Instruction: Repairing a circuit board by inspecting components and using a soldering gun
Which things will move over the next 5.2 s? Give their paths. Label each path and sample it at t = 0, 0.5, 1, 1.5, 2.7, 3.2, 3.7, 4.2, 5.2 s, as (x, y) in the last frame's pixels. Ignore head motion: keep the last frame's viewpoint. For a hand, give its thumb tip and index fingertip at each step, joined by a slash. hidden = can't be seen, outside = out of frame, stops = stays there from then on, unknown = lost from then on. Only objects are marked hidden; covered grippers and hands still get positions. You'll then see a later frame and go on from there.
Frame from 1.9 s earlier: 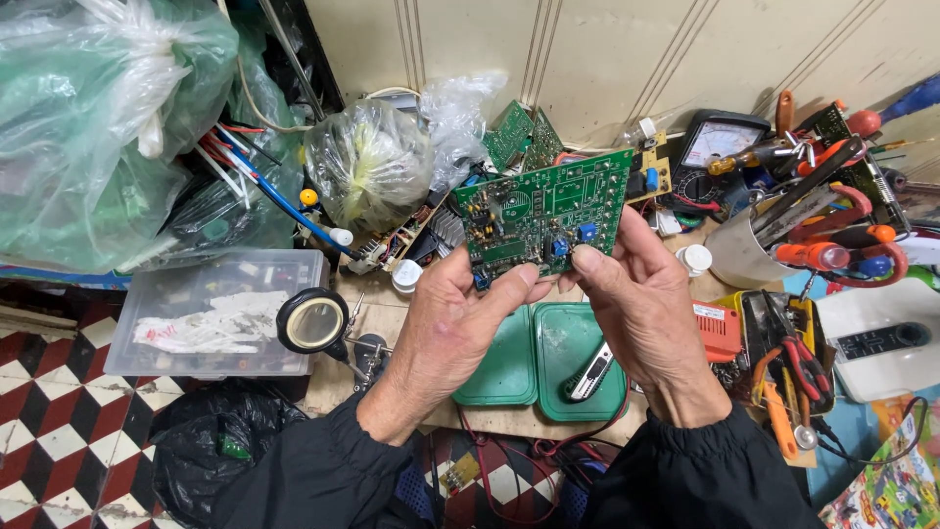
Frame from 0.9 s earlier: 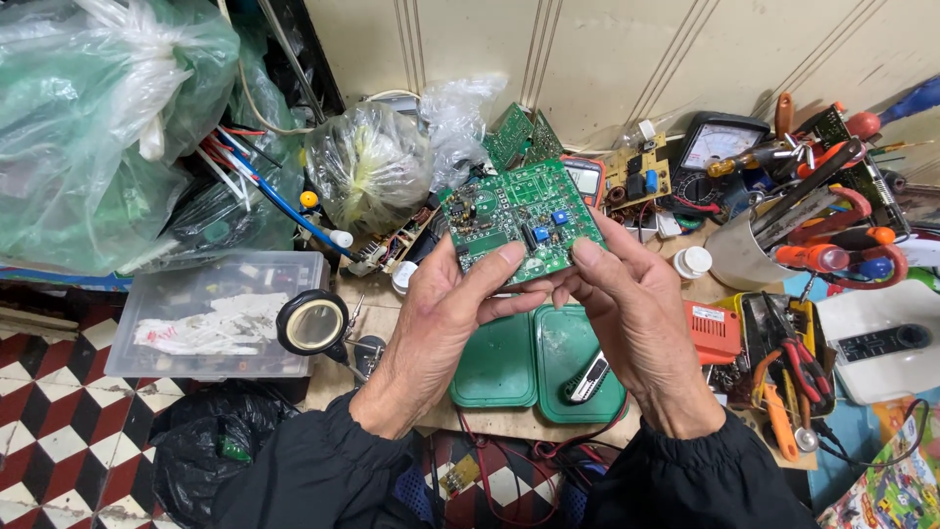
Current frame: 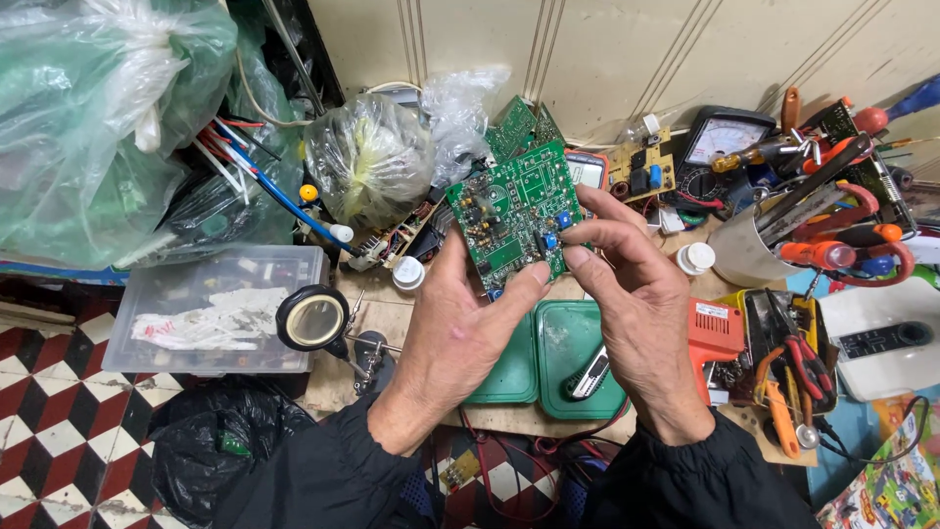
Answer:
green circuit board with blue trimmers: (514, 217) (516, 218) (523, 214) (525, 218) (499, 214) (246, 180) (219, 207) (287, 221) (352, 225)
magnifying glass on helping-hands stand: (314, 319) (314, 319) (314, 319) (314, 319) (314, 319) (314, 319) (322, 288) (382, 238) (280, 322)
left hand: (540, 267)/(523, 213) (535, 271)/(514, 220) (533, 270)/(518, 234) (539, 273)/(529, 234) (481, 253)/(479, 185) (234, 236)/(218, 205) (166, 247)/(160, 209) (213, 233)/(220, 196) (287, 231)/(299, 195)
right hand: (571, 253)/(567, 240) (574, 254)/(575, 245) (578, 256)/(573, 249) (578, 255)/(569, 254) (552, 271)/(566, 240) (449, 274)/(435, 273) (344, 340)/(357, 342) (453, 309)/(458, 327) (393, 383)/(388, 335)

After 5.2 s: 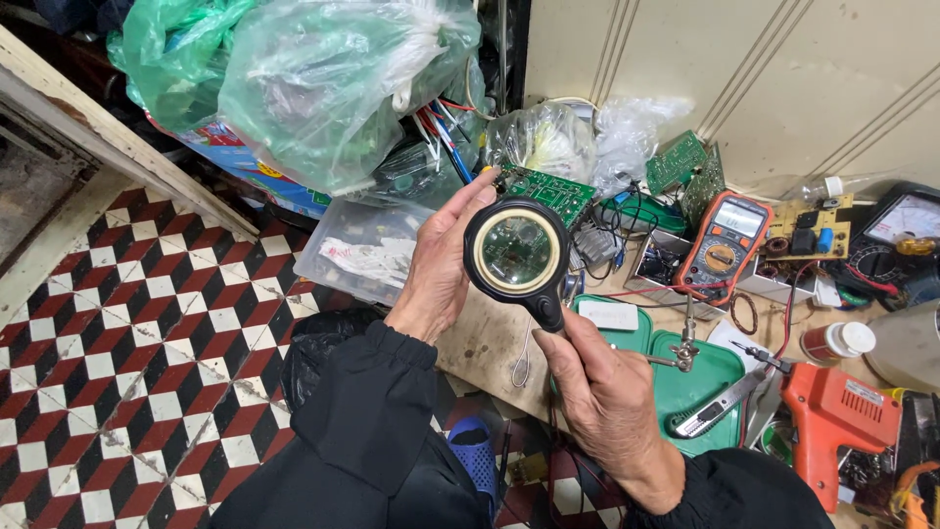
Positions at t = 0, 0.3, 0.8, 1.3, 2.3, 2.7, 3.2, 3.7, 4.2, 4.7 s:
green circuit board with blue trimmers: (538, 206) (536, 202) (541, 209) (544, 215) (541, 223) (540, 222) (540, 223) (531, 214) (403, 200) (459, 237)
magnifying glass on helping-hands stand: (515, 251) (513, 257) (515, 259) (510, 264) (504, 276) (503, 278) (504, 277) (529, 278) (517, 246) (491, 290)
left hand: (492, 196)/(498, 171) (488, 193)/(500, 170) (493, 199)/(508, 179) (491, 200)/(509, 182) (499, 198)/(525, 175) (494, 196)/(523, 178) (497, 195)/(523, 178) (491, 193)/(513, 175) (330, 179)/(334, 148) (400, 190)/(404, 156)
right hand: (545, 344)/(551, 304) (545, 348)/(545, 311) (544, 350)/(548, 311) (541, 354)/(549, 313) (534, 362)/(545, 321) (536, 362)/(544, 323) (534, 363)/(544, 322) (553, 364)/(568, 327) (497, 317)/(506, 326) (502, 334)/(513, 331)

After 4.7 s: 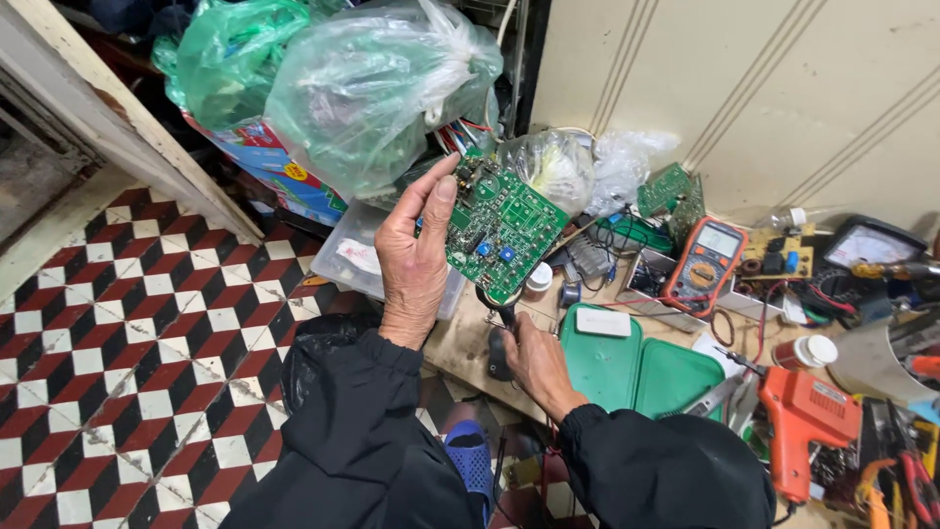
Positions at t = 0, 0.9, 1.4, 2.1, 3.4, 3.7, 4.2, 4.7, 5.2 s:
green circuit board with blue trimmers: (496, 228) (701, 296) (788, 292) (738, 293) (694, 312) (693, 311) (725, 274) (732, 270) (735, 263)
left hand: (450, 184)/(453, 156) (691, 250)/(686, 229) (754, 308)/(777, 265) (696, 300)/(732, 281) (664, 286)/(667, 289) (671, 286)/(673, 282) (689, 282)/(718, 274) (691, 303)/(712, 293) (694, 303)/(705, 300)
right hand: (506, 337)/(515, 335) (745, 337)/(732, 289) (795, 346)/(811, 286) (747, 319)/(757, 276) (724, 299)/(756, 272) (720, 300)/(751, 276) (779, 289)/(734, 280) (760, 294)/(761, 250) (769, 295)/(775, 243)

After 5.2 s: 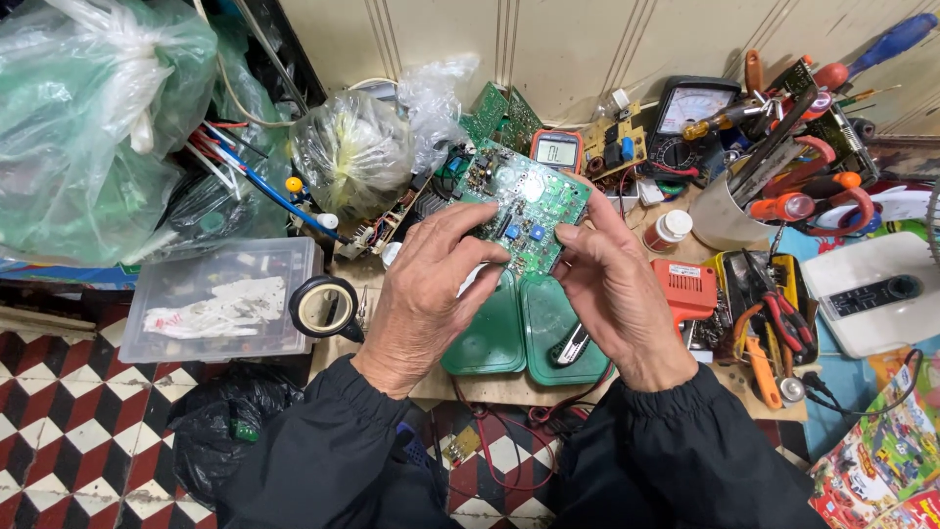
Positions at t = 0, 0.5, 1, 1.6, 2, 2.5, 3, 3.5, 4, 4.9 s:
green circuit board with blue trimmers: (521, 206) (522, 211) (522, 213) (523, 216) (523, 219) (518, 222) (516, 233) (516, 240) (515, 244) (539, 344)
left hand: (499, 262)/(502, 259) (495, 266)/(497, 262) (497, 268)/(497, 262) (494, 273)/(498, 264) (502, 282)/(504, 266) (506, 277)/(504, 271) (506, 280)/(499, 269) (510, 284)/(504, 278) (510, 287)/(501, 280) (528, 362)/(520, 369)
right hand: (559, 231)/(558, 166) (548, 235)/(556, 166) (551, 235)/(556, 168) (550, 237)/(556, 171) (552, 239)/(561, 182) (531, 243)/(546, 172) (538, 245)/(538, 194) (543, 241)/(544, 199) (538, 244)/(540, 199) (542, 294)/(537, 278)

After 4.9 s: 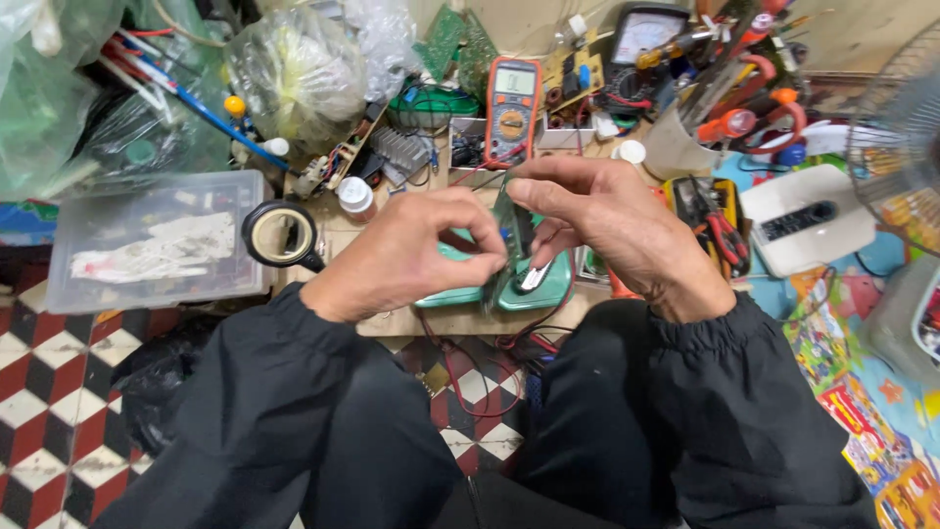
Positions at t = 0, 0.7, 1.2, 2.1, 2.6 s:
green circuit board with blue trimmers: (508, 242) (477, 317) (498, 337) (488, 348) (488, 353)
orange soldering gun: (623, 282) (625, 218) (760, 236) (622, 409) (608, 416)
left hand: (498, 260)/(491, 266) (450, 292)/(452, 288) (458, 310)/(480, 301) (454, 320)/(481, 310) (457, 325)/(481, 317)
right hand: (511, 190)/(503, 183) (601, 243)/(605, 263) (681, 279)/(681, 308) (552, 443)/(552, 420) (536, 444)/(551, 424)

